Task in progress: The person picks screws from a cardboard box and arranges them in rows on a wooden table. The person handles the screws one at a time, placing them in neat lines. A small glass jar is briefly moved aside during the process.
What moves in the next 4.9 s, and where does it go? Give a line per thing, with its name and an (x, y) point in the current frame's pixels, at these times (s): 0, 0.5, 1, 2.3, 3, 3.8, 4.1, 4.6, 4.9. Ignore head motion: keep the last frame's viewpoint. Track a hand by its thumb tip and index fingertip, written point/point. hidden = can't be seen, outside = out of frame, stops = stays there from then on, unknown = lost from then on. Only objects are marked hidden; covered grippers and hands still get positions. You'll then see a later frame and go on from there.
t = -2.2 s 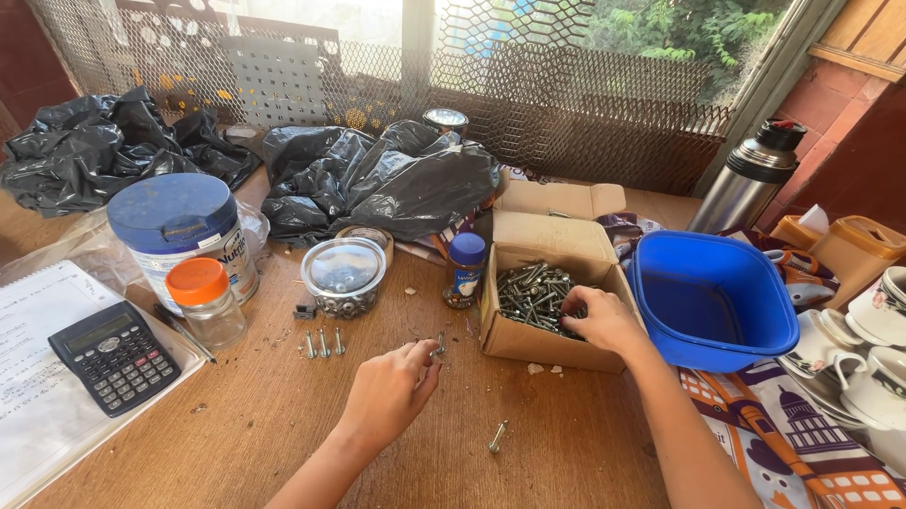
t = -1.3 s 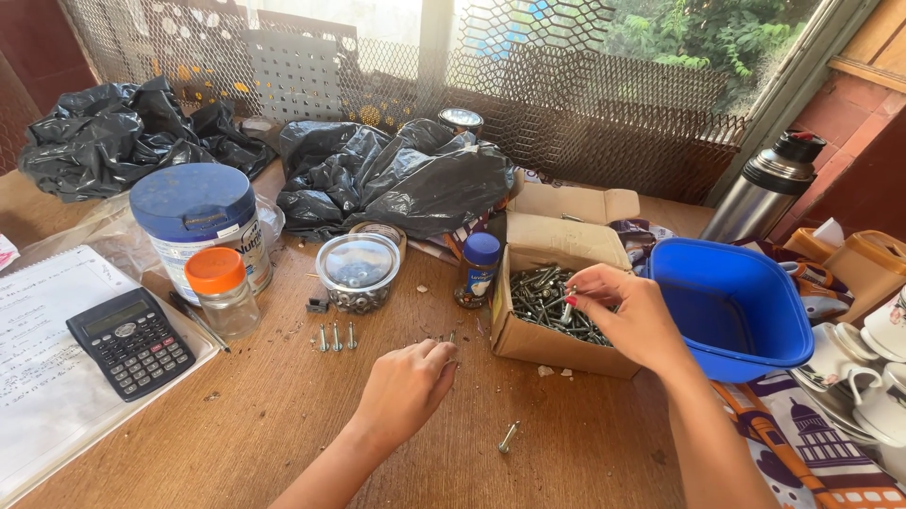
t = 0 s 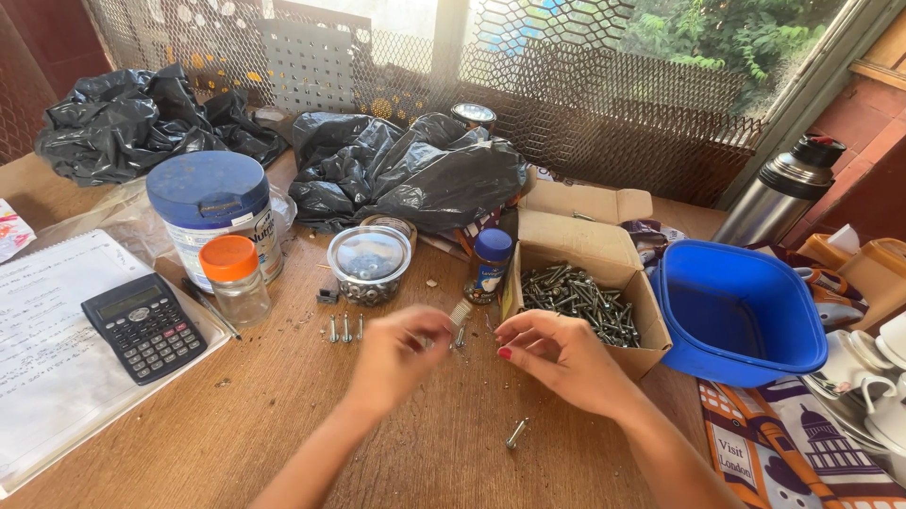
metal screw: (460, 312) (401, 292) (506, 416) (508, 432) (513, 439) stops
metal screw: hidden hidden hidden hidden hidden hidden hidden (574, 300) (519, 307)
left hand: (444, 342)/(457, 331) (393, 302)/(388, 285) (492, 436)/(491, 424) (484, 445)/(504, 423) (438, 347)/(439, 339) (442, 356)/(441, 345) (444, 356)/(445, 344) (450, 358)/(450, 348) (466, 348)/(479, 360)
right hand: (504, 354)/(497, 342) (525, 342)/(515, 330) (549, 325)/(541, 319) (564, 321)/(555, 313) (567, 330)/(575, 310) (578, 338)/(566, 335) (579, 324)/(577, 325) (590, 287)/(584, 295) (542, 312)/(533, 312)

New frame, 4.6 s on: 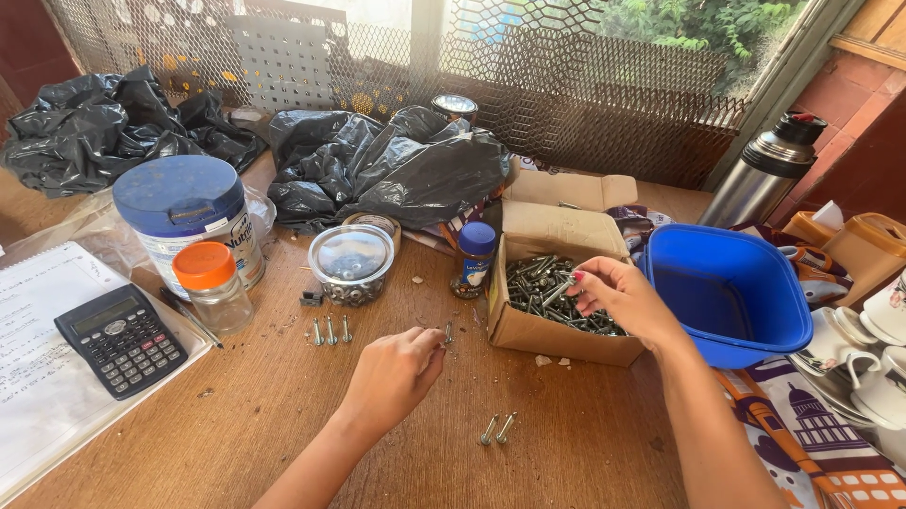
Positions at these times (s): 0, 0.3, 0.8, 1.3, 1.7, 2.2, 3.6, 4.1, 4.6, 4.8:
small glass jar with blue lid: (473, 259) (473, 259) (473, 259) (473, 259) (473, 259) (466, 263) (343, 352) (202, 246) (59, 267) hidden
metal screw: (562, 288) (506, 298) (459, 353) (465, 427) (464, 432) outside stops
left hand: (440, 353)/(441, 342) (455, 342)/(470, 353) (466, 365)/(464, 359) (461, 443)/(462, 431) (453, 441)/(456, 431) (430, 426)/(450, 409) (362, 399)/(355, 365) (237, 270)/(195, 245) (123, 271)/(68, 272) (91, 326)/(78, 324)
right hand: (577, 275)/(572, 283) (529, 302)/(520, 302) (484, 386)/(476, 382) (540, 336)/(536, 329) (512, 309)/(507, 303) (447, 270)/(473, 225) (526, 301)/(505, 262) unknown

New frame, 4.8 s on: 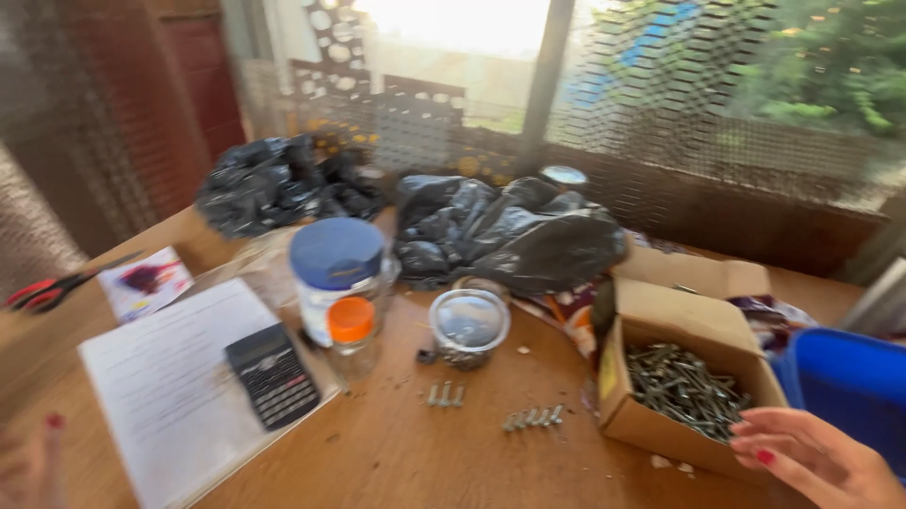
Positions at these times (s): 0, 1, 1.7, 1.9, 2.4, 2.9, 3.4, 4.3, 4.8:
metal screw: hidden hidden (570, 405) (561, 430) (411, 382) (336, 383) (361, 401) (345, 418) (357, 417)
left hand: (64, 412)/(51, 410) (548, 399)/(544, 382) (525, 414)/(527, 396) (531, 435)/(538, 425) (407, 385)/(403, 377) (352, 382)/(340, 351) (364, 398)/(360, 394) (365, 407)/(359, 405) (365, 396)/(351, 370)
right hand: (762, 456)/(742, 421) (548, 383)/(541, 373) (576, 377)/(569, 377) (554, 410)/(542, 409) (554, 396)/(535, 374) (575, 365)/(561, 343) (580, 361)/(565, 343) (576, 355)/(567, 340) (569, 360)/(554, 355)

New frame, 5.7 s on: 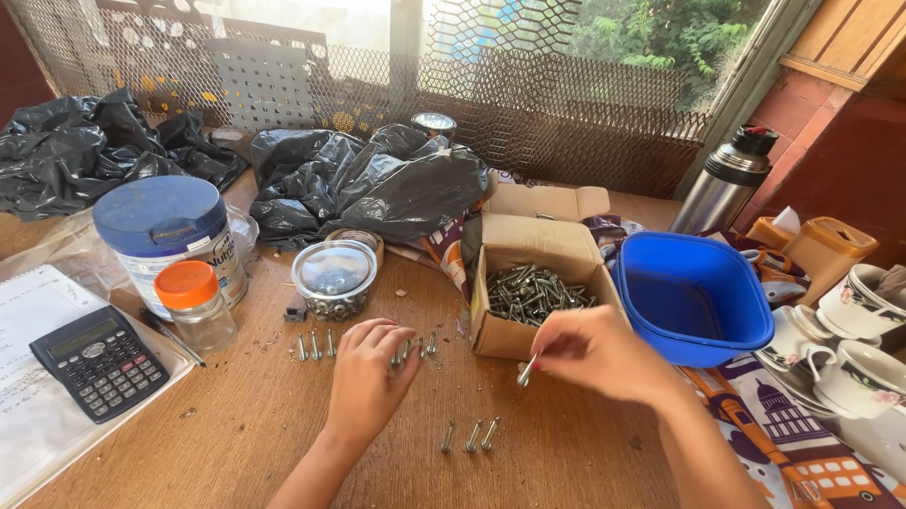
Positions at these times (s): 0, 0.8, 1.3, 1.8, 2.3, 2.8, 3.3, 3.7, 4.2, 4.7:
metal screw: (528, 369) (511, 438) stops
metal screw: hidden hidden hidden hidden (543, 330) (491, 366) (456, 375) (355, 318) (350, 345) (350, 347)
left hand: (420, 352)/(415, 334) (420, 358)/(418, 348) (425, 362)/(424, 351) (427, 361)/(424, 349) (427, 360)/(424, 349) (458, 376)/(460, 366) (455, 388)/(458, 381) (360, 331)/(352, 319) (374, 346)/(368, 341) (368, 348)/(360, 346)
right hand: (535, 365)/(539, 362) (518, 430)/(518, 427) (558, 303)/(556, 303) (563, 309)/(554, 295) (548, 327)/(546, 321) (500, 366)/(495, 363) (480, 374)/(471, 364) (501, 358)/(493, 353) stops

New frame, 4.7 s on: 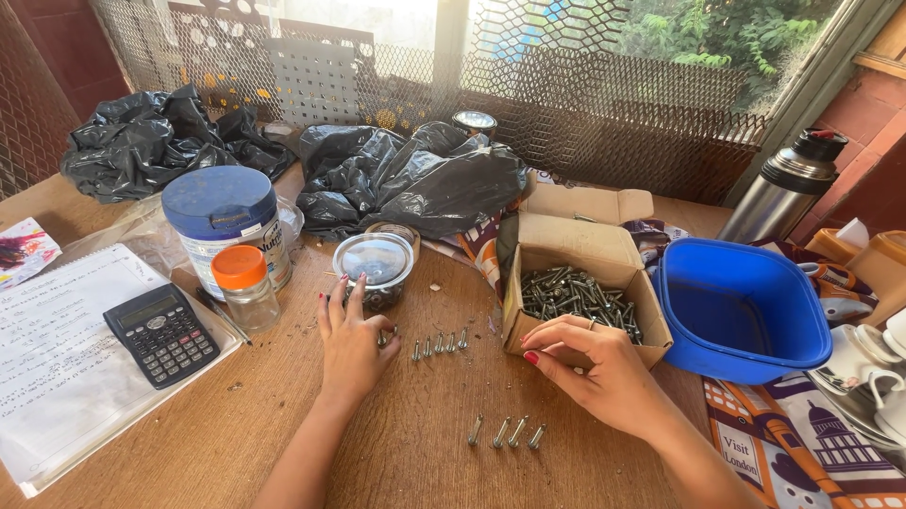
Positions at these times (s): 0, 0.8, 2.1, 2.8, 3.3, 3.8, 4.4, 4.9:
metal screw: (537, 437) (537, 437) (537, 437) (537, 437) (537, 437) (537, 437) (531, 443) (489, 369)
long metal screw: hidden hidden (567, 296) (463, 407) (530, 397) (515, 416) (512, 391) (512, 391)
left hand: (399, 340)/(392, 338) (437, 342)/(424, 318) (429, 335)/(425, 326) (444, 341)/(441, 332) (452, 352)/(450, 346) (453, 353)/(449, 347) (452, 354)/(449, 349) (483, 375)/(483, 362)
right hand: (534, 359)/(522, 353) (590, 303)/(586, 303) (588, 285)/(586, 289) (477, 394)/(475, 391) (534, 382)/(540, 383) (527, 406)/(535, 403) (549, 435)/(570, 430) (499, 376)/(490, 366)

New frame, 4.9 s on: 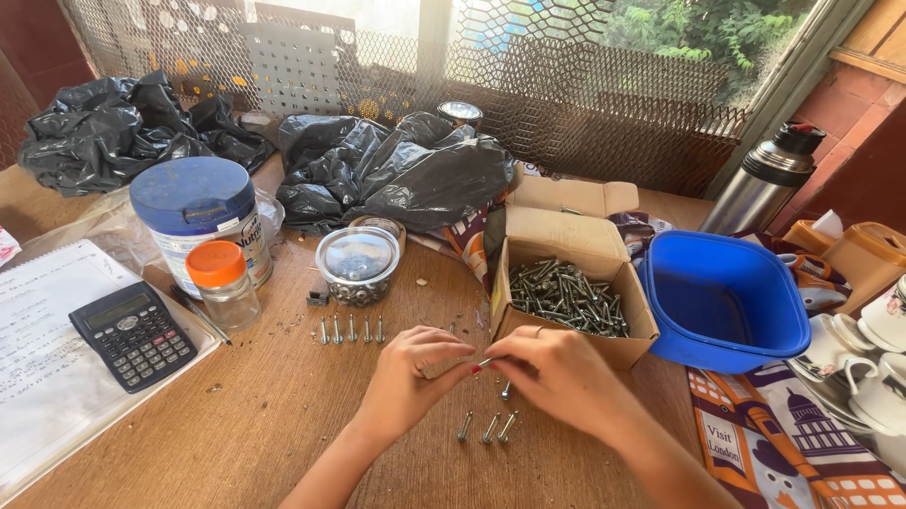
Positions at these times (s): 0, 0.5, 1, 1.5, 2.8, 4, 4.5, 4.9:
metal screw: (484, 362) (440, 346) (361, 333) (359, 344) (352, 341) stops
metal screw: hidden hidden hidden hidden hidden (522, 332) (473, 368) (355, 291)
left hand: (477, 368)/(477, 355) (449, 357)/(453, 344) (369, 337)/(366, 323) (356, 342)/(356, 338) (443, 347)/(435, 359) (465, 358)/(468, 350) (474, 385)/(475, 377) (363, 301)/(357, 293)
right hand: (493, 369)/(484, 358) (468, 387)/(472, 349) (490, 371)/(488, 343) (521, 355)/(518, 319) (561, 324)/(558, 307) (534, 312)/(528, 309) (481, 358)/(474, 342) (526, 317)/(518, 299)

